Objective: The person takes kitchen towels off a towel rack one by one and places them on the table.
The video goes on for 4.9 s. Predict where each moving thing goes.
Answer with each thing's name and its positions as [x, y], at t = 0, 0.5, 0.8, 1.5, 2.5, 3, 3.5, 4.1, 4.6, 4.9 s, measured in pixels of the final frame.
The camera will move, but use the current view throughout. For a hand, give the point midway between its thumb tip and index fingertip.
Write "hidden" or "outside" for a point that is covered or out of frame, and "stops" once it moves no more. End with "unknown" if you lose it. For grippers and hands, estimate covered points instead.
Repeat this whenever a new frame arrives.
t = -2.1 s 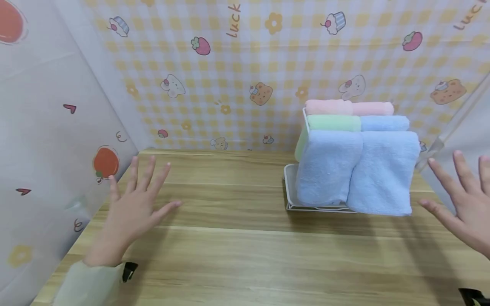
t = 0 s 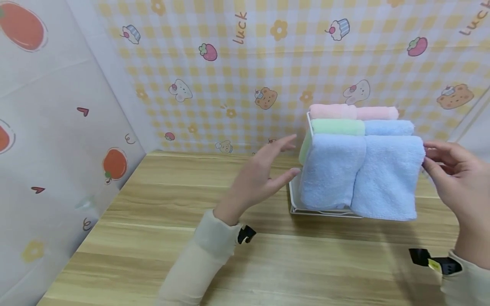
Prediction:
light blue towel: [332, 171] [332, 171] [332, 171] [333, 170] [336, 168] [337, 160] [329, 143] [312, 126] [290, 114] [275, 113]
left hand: [296, 154] [315, 147] [321, 143] [332, 143] [333, 139] [333, 131] [316, 115] [280, 98] [251, 93] [240, 93]

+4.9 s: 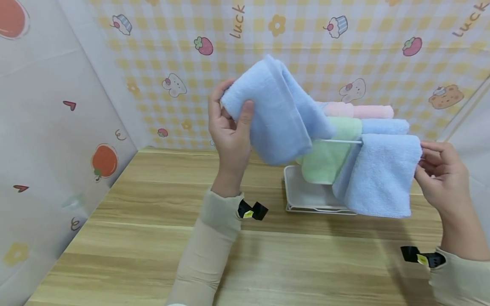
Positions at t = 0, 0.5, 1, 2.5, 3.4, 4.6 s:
light blue towel: [276, 110] [251, 128] [213, 144] [189, 166] [191, 170] [193, 172]
left hand: [239, 90] [229, 100] [197, 122] [182, 143] [185, 150] [182, 163]

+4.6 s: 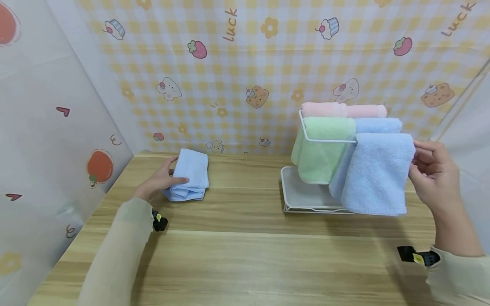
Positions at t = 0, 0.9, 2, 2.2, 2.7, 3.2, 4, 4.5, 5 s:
left hand: [178, 167] [175, 163] [174, 162] [179, 157] [209, 151] [246, 153] [320, 162] [353, 156] [371, 146]

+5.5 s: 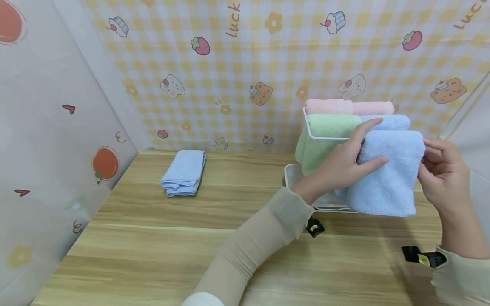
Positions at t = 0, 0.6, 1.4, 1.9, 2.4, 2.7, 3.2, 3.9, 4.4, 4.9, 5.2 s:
light blue towel: [387, 172] [386, 171] [374, 162] [360, 157] [345, 146] [334, 138] [309, 130] [252, 138] [234, 155] [219, 164] [216, 170]
left hand: [387, 138] [385, 142] [366, 139] [346, 135] [322, 124] [303, 114] [271, 106] [231, 110] [220, 136] [211, 142] [213, 146]

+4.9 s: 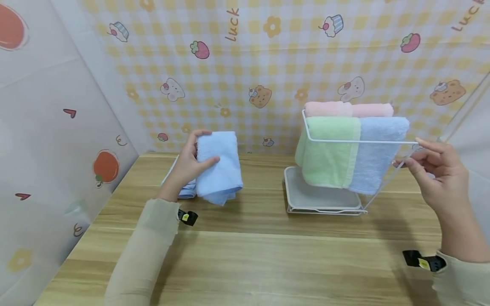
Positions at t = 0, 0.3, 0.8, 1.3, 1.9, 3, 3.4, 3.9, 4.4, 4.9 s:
light blue towel: [219, 167] [216, 173] [215, 175] stops
left hand: [211, 144] [212, 148] [214, 152] [213, 154] [209, 156] [205, 172] [205, 172] [209, 164] [237, 147] [274, 122]
right hand: [414, 149] [414, 149] [414, 149] [414, 149] [414, 149] [414, 149] [413, 149] [413, 149] [411, 153] [407, 156]

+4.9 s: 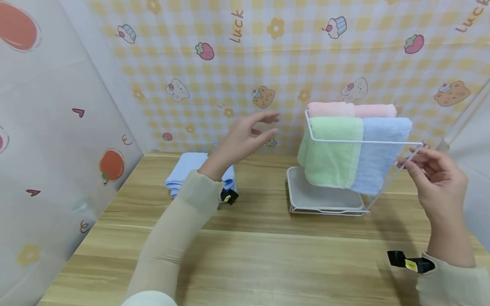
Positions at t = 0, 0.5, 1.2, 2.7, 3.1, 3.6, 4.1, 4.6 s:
light green towel: [333, 152] [333, 152] [333, 153] [335, 148] [340, 146] [341, 142] [341, 139] [341, 131]
left hand: [277, 122] [316, 113] [329, 129] [334, 120] [337, 116] [335, 112] [333, 110] [328, 104]
right hand: [410, 156] [410, 157] [409, 157] [412, 156] [411, 156] [411, 158] [403, 164] [401, 167]

